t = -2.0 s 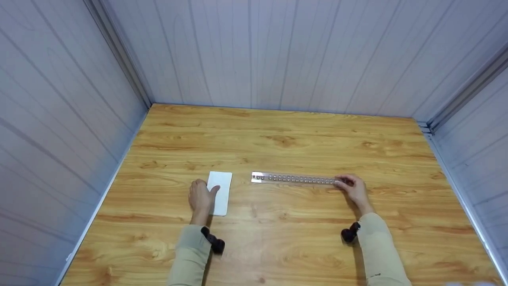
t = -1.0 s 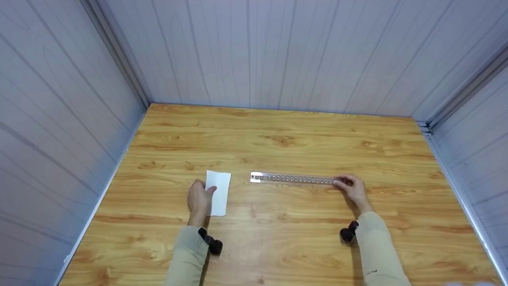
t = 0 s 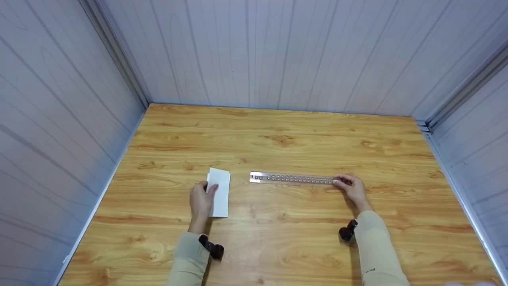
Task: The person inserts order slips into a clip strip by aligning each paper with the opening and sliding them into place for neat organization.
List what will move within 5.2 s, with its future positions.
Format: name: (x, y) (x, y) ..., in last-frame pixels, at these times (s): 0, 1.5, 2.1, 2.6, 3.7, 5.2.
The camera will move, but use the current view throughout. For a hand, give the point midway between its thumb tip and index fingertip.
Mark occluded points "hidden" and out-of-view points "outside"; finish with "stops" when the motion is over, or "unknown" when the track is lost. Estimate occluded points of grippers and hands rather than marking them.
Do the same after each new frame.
white paper order slip: (218, 193) (238, 196) (240, 197) (243, 195) (249, 193) (256, 192)
left hand: (212, 183) (230, 189) (235, 187) (237, 188) (243, 186) (250, 186)

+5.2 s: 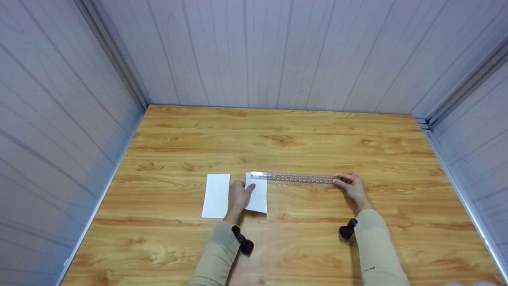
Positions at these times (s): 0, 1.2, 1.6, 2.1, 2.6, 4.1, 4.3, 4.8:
white paper order slip: (256, 192) (260, 193) (262, 194) (263, 194) (265, 194) (271, 194) stops
left hand: (250, 186) (256, 186) (257, 185) (258, 186) (260, 185) (263, 187) stops

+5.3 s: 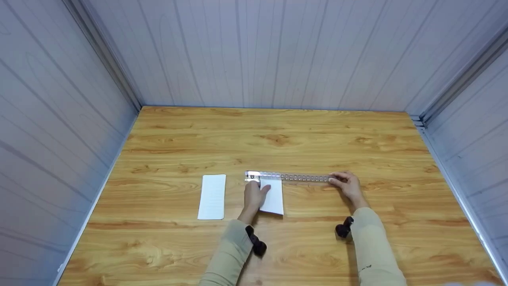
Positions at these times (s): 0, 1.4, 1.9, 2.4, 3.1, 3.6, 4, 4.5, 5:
white paper order slip: (271, 194) (278, 194) (279, 194) (281, 194) (284, 194) (285, 194) (285, 194) (289, 194) (290, 194)
left hand: (264, 187) (271, 187) (272, 187) (273, 186) (276, 187) (278, 187) (277, 187) (281, 187) (283, 186)

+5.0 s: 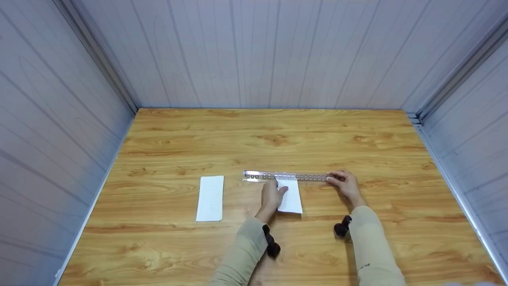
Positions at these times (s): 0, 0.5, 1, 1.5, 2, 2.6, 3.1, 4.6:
white paper order slip: (288, 194) (290, 194) (292, 194) (292, 194) (291, 195) (291, 194) (292, 193) (300, 194)

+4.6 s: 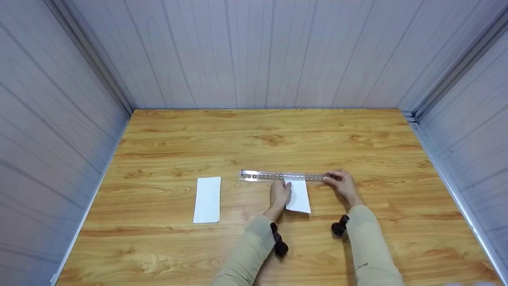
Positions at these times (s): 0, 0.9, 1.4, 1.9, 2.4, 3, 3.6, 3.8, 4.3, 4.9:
white paper order slip: (297, 194) (300, 194) (302, 195) (304, 195) (306, 195) (309, 194) (311, 195) (312, 195) (315, 195) (317, 194)
left hand: (285, 185) (287, 186) (290, 186) (292, 186) (294, 186) (297, 187) (300, 187) (301, 186) (303, 187) (306, 186)

